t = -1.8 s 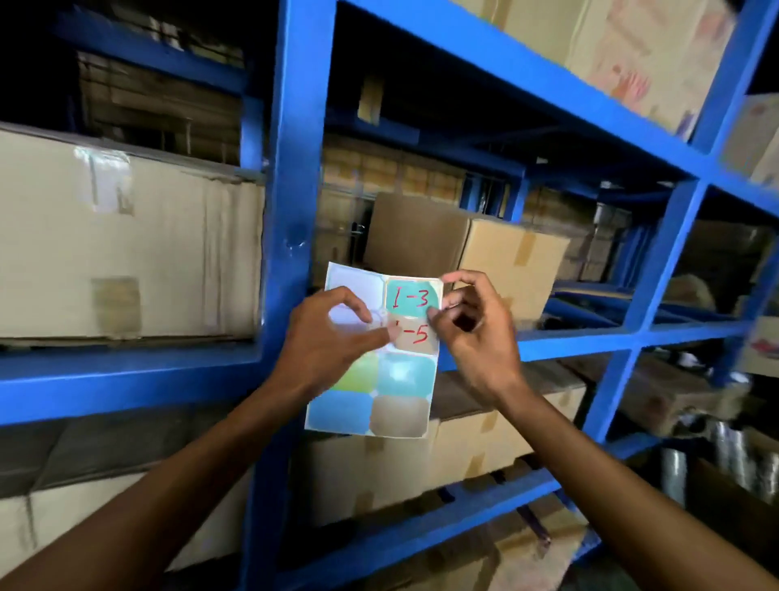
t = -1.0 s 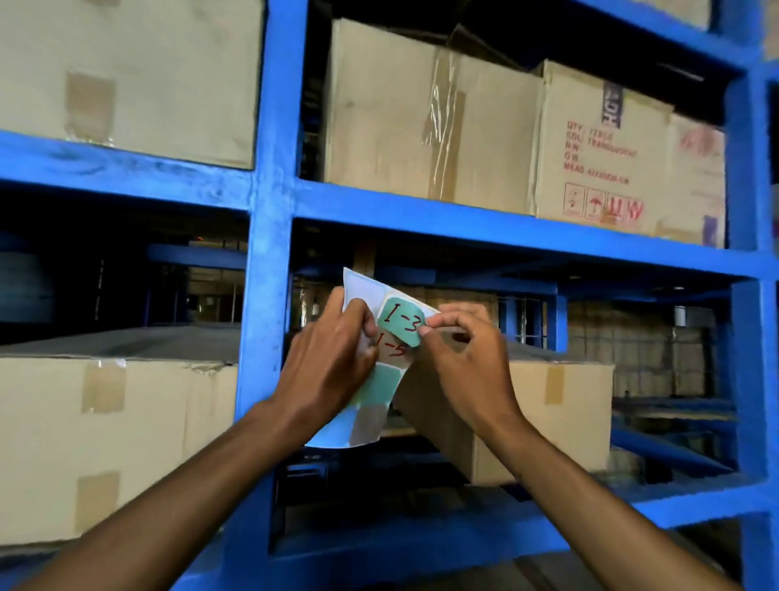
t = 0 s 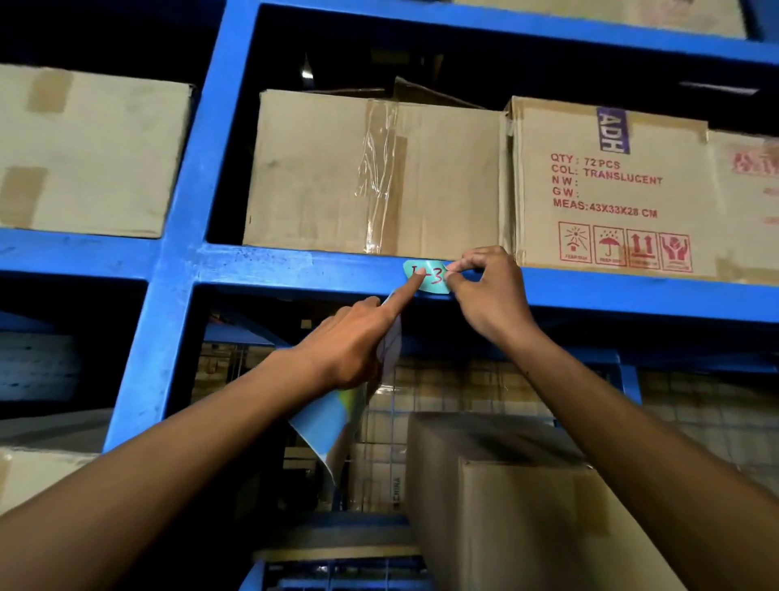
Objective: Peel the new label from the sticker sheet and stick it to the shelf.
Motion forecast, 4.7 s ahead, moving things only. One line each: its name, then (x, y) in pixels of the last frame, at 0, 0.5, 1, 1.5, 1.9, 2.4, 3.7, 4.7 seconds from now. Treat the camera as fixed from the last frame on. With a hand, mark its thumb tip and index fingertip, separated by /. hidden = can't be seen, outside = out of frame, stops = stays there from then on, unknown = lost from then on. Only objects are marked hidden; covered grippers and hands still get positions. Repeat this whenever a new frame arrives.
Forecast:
multicolored sticker sheet: (346, 396) (329, 409) (330, 416) (330, 413) (331, 413) (336, 420) (398, 478) outside
beige label marked I-5: hidden hidden hidden hidden hidden hidden (436, 451) outside
left hand: (376, 355)/(420, 261) (364, 357)/(407, 270) (364, 361)/(408, 269) (364, 363)/(405, 270) (366, 365)/(407, 269) (372, 369)/(411, 271) (384, 421)/(377, 361) outside/(368, 560)
right hand: (447, 273)/(444, 273) (450, 271)/(448, 275) (449, 267)/(449, 272) (468, 274)/(463, 250) (463, 300)/(455, 249) (455, 296)/(413, 246) (465, 450)/(458, 418) outside

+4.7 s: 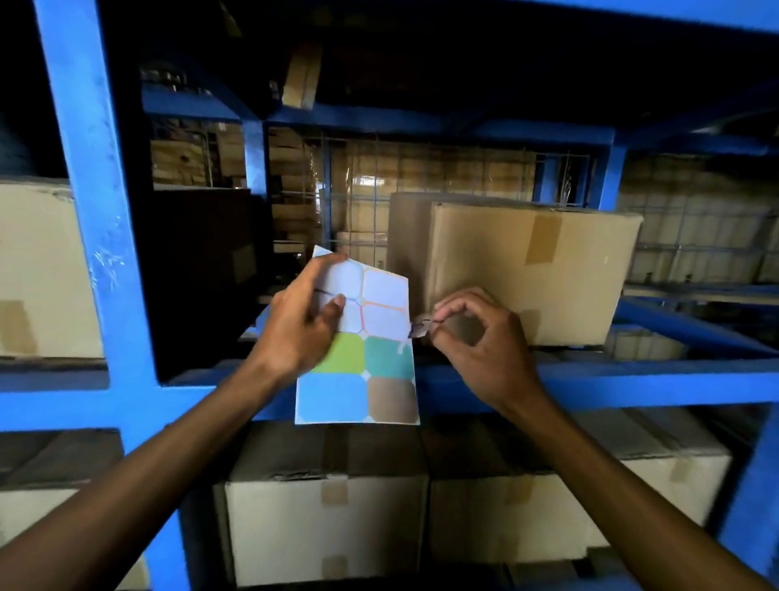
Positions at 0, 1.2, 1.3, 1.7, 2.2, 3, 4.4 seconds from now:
multicolored sticker sheet: (359, 341) (323, 509) (321, 509) (306, 518) (305, 524) (303, 523) (272, 538)
beige label marked I-5: (421, 325) (410, 409) (409, 408) (410, 404) stops
left hand: (341, 293)/(346, 256) (360, 440)/(392, 385) (359, 437)/(389, 387) (359, 439)/(389, 388) (360, 442)/(391, 390) (361, 440)/(389, 384) (338, 443)/(386, 395)
right hand: (435, 327)/(439, 323) (424, 402)/(422, 397) (423, 400)/(421, 397) (424, 396)/(423, 390) (429, 388)/(430, 374) (427, 388)/(431, 371) (433, 395)/(444, 357)

